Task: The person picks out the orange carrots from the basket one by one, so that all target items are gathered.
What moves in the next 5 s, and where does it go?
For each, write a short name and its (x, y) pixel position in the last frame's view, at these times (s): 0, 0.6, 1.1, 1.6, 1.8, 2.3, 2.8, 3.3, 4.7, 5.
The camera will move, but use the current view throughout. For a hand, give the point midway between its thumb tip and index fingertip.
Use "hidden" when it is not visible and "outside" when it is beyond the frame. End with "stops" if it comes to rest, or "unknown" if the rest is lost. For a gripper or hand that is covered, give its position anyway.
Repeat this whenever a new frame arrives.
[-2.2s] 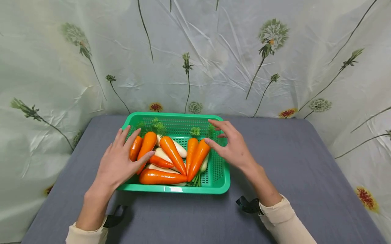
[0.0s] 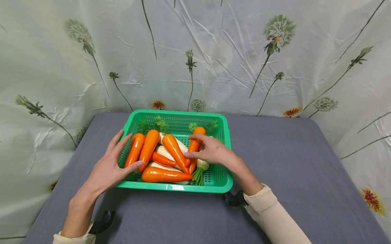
orange carrot: (195, 144) (200, 133) (208, 126) (217, 123) (221, 122) (230, 122) (236, 125) (237, 130) (240, 138) (240, 138)
left hand: (133, 148) (129, 151) (123, 157) stops
right hand: (184, 147) (191, 141) (201, 131) (213, 126) (217, 124) (228, 123) (235, 125) (235, 131) (237, 139) (236, 139)

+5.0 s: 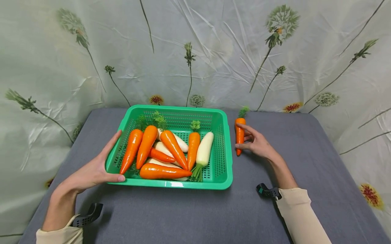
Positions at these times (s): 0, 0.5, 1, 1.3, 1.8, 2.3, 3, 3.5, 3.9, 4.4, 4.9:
orange carrot: (240, 135) (238, 135) (232, 134) (234, 135) (232, 132) stops
right hand: (236, 136) (235, 136) (236, 133) (237, 131) (237, 127) (235, 121) (224, 123) (211, 129) (200, 133) (191, 133) (183, 137)

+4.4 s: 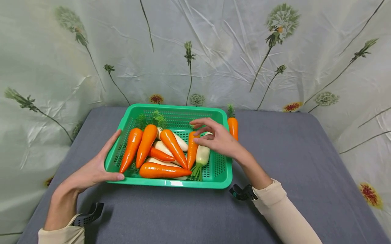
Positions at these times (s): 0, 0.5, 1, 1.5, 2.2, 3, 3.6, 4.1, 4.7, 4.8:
orange carrot: (173, 146) (173, 146) (173, 146) (173, 146) (174, 147) (177, 136) (182, 131) (190, 125) (209, 116) (211, 116)
right hand: (190, 132) (183, 137) (177, 142) (174, 151) (171, 158) (174, 147) (179, 142) (188, 135) (207, 125) (209, 125)

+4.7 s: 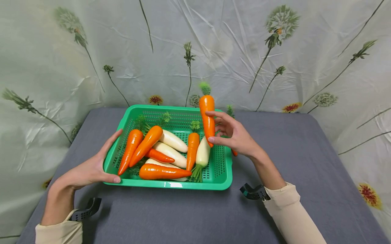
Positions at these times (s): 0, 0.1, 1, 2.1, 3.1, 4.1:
orange carrot: (208, 117) (210, 117) (228, 116) (242, 125) (245, 133) (242, 134)
right hand: (206, 126) (209, 126) (226, 124) (240, 133) (244, 138) (244, 136)

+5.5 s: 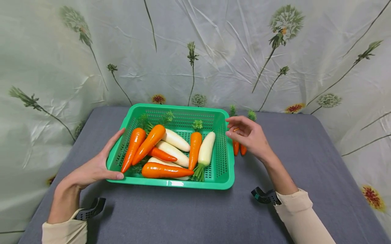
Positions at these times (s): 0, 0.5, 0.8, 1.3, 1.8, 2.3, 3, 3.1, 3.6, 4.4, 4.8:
orange carrot: (164, 171) (164, 171) (164, 171) (164, 171) (164, 171) (164, 171) (164, 172) (164, 173) (165, 166) (176, 143) (186, 130)
right hand: (226, 128) (213, 133) (206, 136) (194, 146) (182, 158) (177, 167) (174, 176) (174, 176) (177, 174) (182, 155) (189, 141)

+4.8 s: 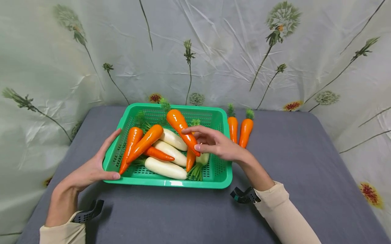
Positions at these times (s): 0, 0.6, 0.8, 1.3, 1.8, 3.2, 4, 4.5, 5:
orange carrot: (183, 129) (201, 117) (206, 116) (219, 115) (229, 116) (254, 126) (256, 132) (253, 134) (251, 135)
right hand: (186, 140) (203, 126) (206, 126) (220, 126) (229, 127) (252, 135) (252, 138) stops

